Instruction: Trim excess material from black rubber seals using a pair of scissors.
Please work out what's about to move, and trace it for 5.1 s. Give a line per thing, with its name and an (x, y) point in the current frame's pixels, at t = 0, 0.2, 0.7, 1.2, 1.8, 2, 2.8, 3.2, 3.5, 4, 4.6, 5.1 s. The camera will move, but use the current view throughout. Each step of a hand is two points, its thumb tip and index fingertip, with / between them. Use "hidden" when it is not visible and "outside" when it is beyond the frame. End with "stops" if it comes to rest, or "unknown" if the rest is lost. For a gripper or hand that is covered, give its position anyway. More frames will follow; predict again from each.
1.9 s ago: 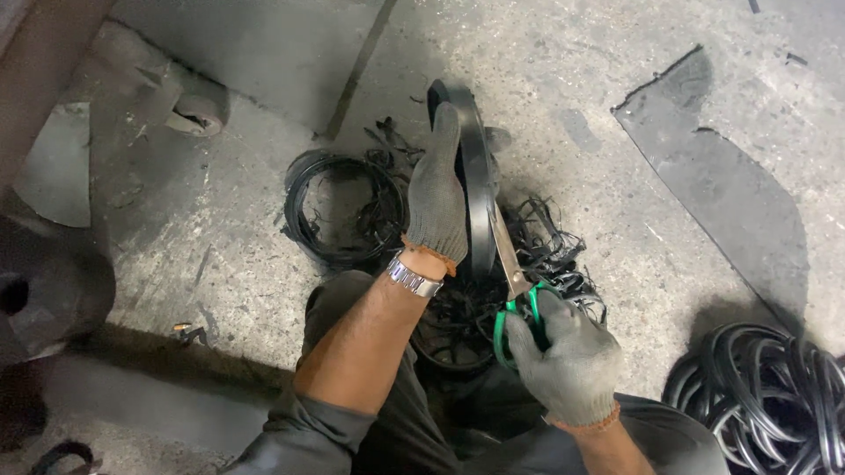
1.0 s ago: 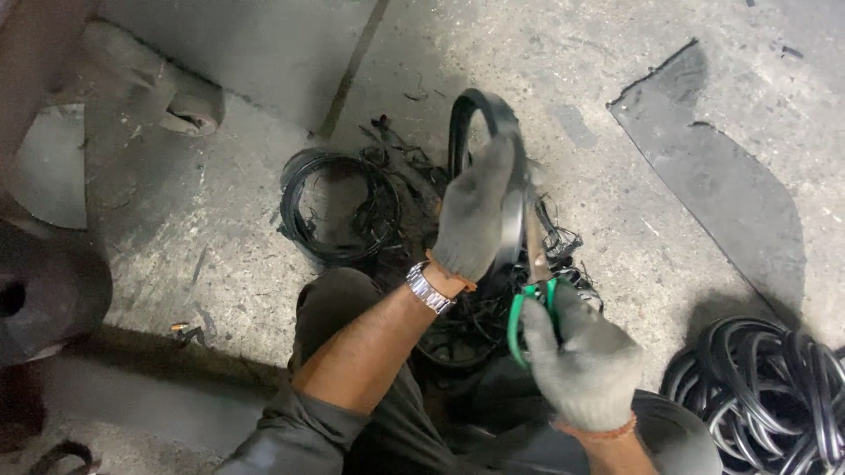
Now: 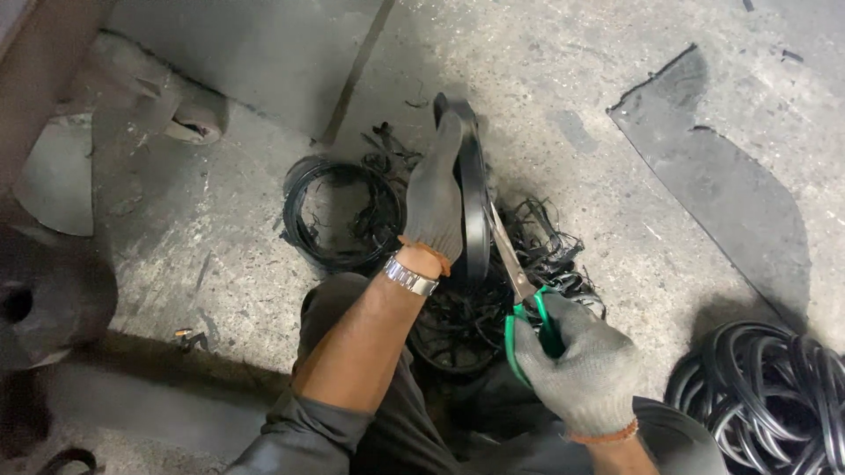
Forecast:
green-handled scissors: (524, 288) (515, 287) (512, 282) (516, 279) (555, 270) (583, 259) (553, 267) (515, 280) (513, 283) (524, 275) (577, 262) (515, 287)
black rubber ring seal: (465, 189) (451, 178) (461, 181) (464, 179) (502, 193) (523, 204) (486, 183) (460, 166) (450, 171) (475, 178) (505, 210) (462, 159)
left hand: (451, 130)/(466, 123) (446, 131)/(449, 109) (443, 120)/(470, 133) (470, 139)/(477, 130) (530, 178)/(539, 186) (549, 199)/(553, 202) (489, 151)/(504, 157) (445, 123)/(468, 125) (434, 116)/(478, 127) (471, 138)/(509, 155) (502, 161)/(516, 154) (447, 117)/(467, 118)
right hand: (516, 319)/(532, 303) (508, 319)/(523, 302) (497, 310)/(530, 305) (503, 307)/(532, 296) (543, 295)/(557, 296) (577, 279)/(586, 276) (557, 293)/(560, 280) (512, 314)/(526, 292) (503, 315)/(528, 295) (509, 302)/(535, 297) (576, 290)/(588, 278) (513, 317)/(525, 296)

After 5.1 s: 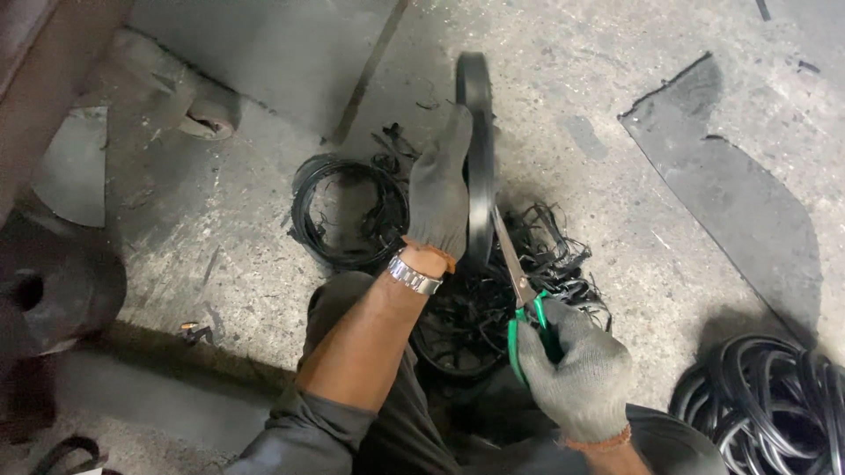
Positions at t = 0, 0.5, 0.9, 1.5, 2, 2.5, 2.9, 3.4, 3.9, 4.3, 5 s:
green-handled scissors: (524, 293) (510, 290) (514, 288) (527, 279) (552, 282) (519, 285) (506, 285) (512, 281) (539, 268) (541, 279) (525, 284)
black rubber ring seal: (475, 164) (459, 170) (473, 181) (492, 188) (511, 214) (473, 178) (462, 175) (472, 180) (499, 196) (504, 211) (480, 187)
left hand: (463, 122)/(481, 122) (435, 113)/(459, 113) (458, 129)/(465, 120) (485, 142)/(502, 149) (510, 166)/(527, 166) (464, 134)/(463, 122) (455, 129)/(452, 116) (475, 143)/(474, 127) (513, 172)/(527, 175) (498, 158)/(512, 154) (487, 148)/(500, 148)
right hand: (522, 323)/(534, 303) (500, 325)/(527, 302) (500, 313)/(536, 313) (511, 308)/(540, 298) (543, 305)/(557, 300) (508, 315)/(523, 304) (494, 314)/(522, 300) (499, 307)/(527, 299) (521, 293)/(541, 291) (536, 304)/(548, 298) (511, 317)/(536, 303)

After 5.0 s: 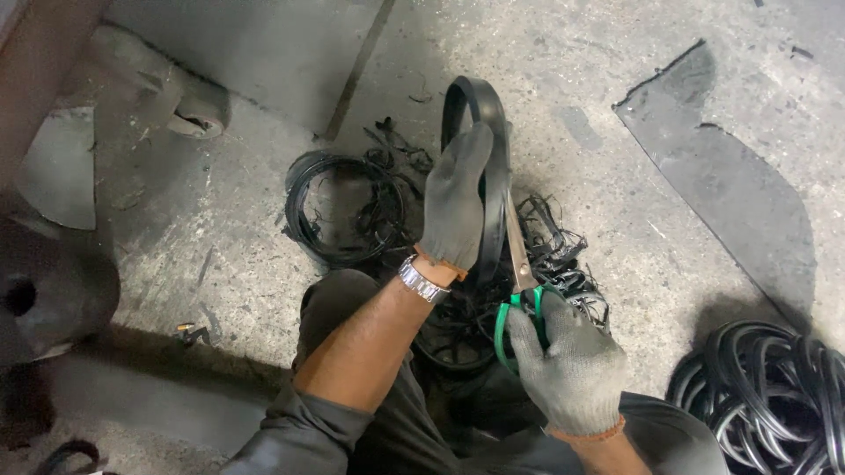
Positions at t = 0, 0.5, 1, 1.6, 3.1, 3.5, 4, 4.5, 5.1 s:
green-handled scissors: (524, 280) (544, 268) (635, 246) (610, 221) outside outside (738, 382) (617, 318) (583, 310)
black rubber ring seal: (477, 182) (504, 196) (524, 224) (503, 217) (679, 301) outside outside stops
black rubber ring seal with ragged edges: (345, 208) (345, 208) (345, 208) (345, 208) (345, 208) (345, 208) (342, 204) (341, 200) (342, 191)
left hand: (482, 143)/(496, 143) (519, 171)/(528, 173) (526, 189)/(547, 197) (402, 177)/(475, 192) (577, 264)/(564, 222) (529, 281)/(510, 250) (488, 222)/(469, 193) (367, 236)/(358, 229) (378, 222)/(372, 208)
right hand: (510, 313)/(535, 298) (527, 296)/(557, 302) (612, 252)/(630, 266) (608, 226)/(591, 235) (789, 345)/(837, 377) outside (706, 364)/(737, 379) (586, 331)/(612, 332) (560, 325)/(591, 331)

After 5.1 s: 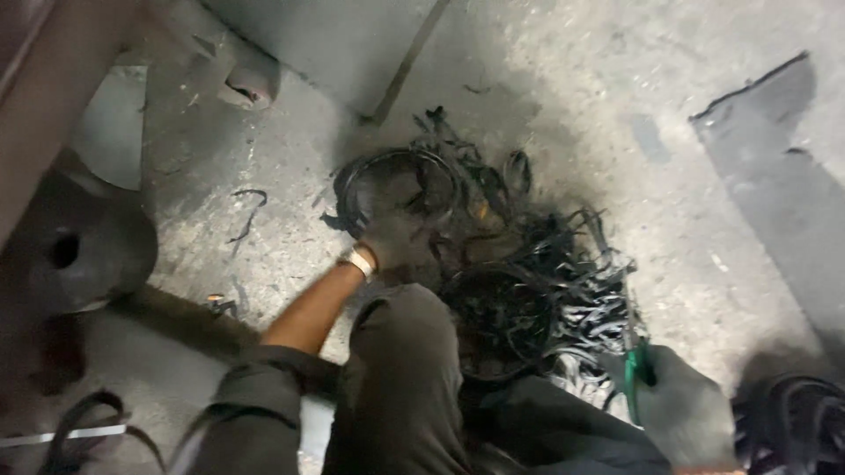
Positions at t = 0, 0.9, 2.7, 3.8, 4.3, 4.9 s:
green-handled scissors: (632, 348) (664, 331) outside (711, 383) outside outside
black rubber ring seal with ragged edges: (396, 201) (595, 346) (760, 379) (615, 393) (662, 400) (810, 406)
left hand: (426, 234)/(420, 220) (583, 342)/(610, 306) (544, 306)/(516, 276) (609, 331)/(582, 320) (590, 315)/(563, 310) (459, 323)/(455, 315)
right hand: (606, 360)/(638, 371) (633, 364)/(667, 322) (844, 451)/(839, 423) (671, 380)/(647, 377) (813, 409)/(801, 418) outside

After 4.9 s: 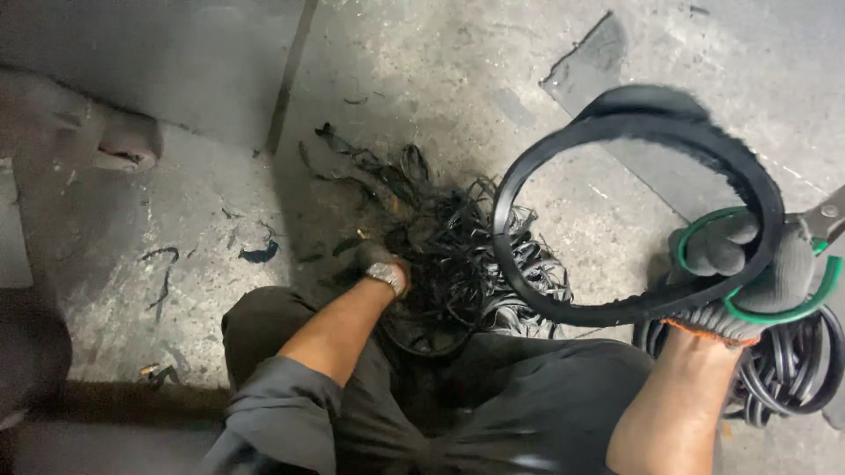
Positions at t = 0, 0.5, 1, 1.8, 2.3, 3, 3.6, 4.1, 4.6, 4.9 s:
green-handled scissors: (799, 235) (797, 265) (680, 216) (512, 268) (555, 237) (564, 242) (568, 246) (541, 237) (536, 257) (541, 257)
black rubber ring seal with ragged edges: (636, 215) (661, 200) (576, 221) (475, 203) (453, 183) (456, 247) (492, 282) (490, 306) (483, 283) (485, 302)
left hand: (398, 281)/(393, 277) (500, 238)/(491, 206) (495, 215)/(465, 230) (440, 132)/(467, 135) (472, 152)/(492, 165) (456, 220)/(480, 191) (508, 256)/(523, 204) (519, 216)/(518, 207) (459, 119)/(455, 135) (409, 104)/(408, 125)
right hand: (811, 243)/(777, 236) (812, 272)/(745, 274) (640, 232)/(625, 239) (484, 289)/(504, 277) (509, 254)/(528, 245) (542, 276)/(542, 251) (533, 287)/(536, 268) (507, 270)/(508, 256) (497, 292)/(511, 287) (509, 295)/(519, 291)

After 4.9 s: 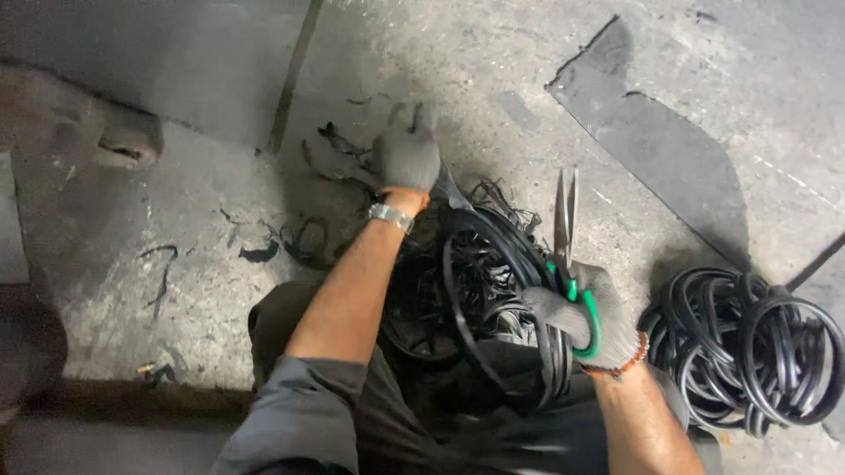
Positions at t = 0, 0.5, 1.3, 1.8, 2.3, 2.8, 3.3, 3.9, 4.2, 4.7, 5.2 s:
green-handled scissors: (564, 264) (725, 354) (689, 299) (683, 292) (661, 295) (556, 294) (545, 275) (527, 265) (487, 288) stops
black rubber ring seal with ragged edges: (504, 306) (587, 330) (543, 303) (539, 300) (545, 276) (481, 249) (407, 194) (393, 191) (388, 212) (386, 208) (392, 206)
left hand: (437, 105)/(432, 125) (362, 103)/(379, 132) (564, 200)/(551, 191) (558, 199)/(545, 192) (536, 165)/(521, 158) (434, 160)/(490, 154) (380, 158)/(419, 109) (361, 152)/(419, 109) (355, 148)/(415, 117) (355, 148)/(405, 115) (370, 153)/(391, 134)
right hand: (530, 300)/(539, 296) (594, 317)/(580, 290) (559, 344)/(552, 320) (594, 316)/(580, 281) (605, 327)/(590, 286) (505, 320)/(512, 287) (514, 286)/(540, 267) (516, 291)/(528, 270) (485, 325)/(509, 286) (476, 328)/(512, 290) (477, 321)/(516, 296)

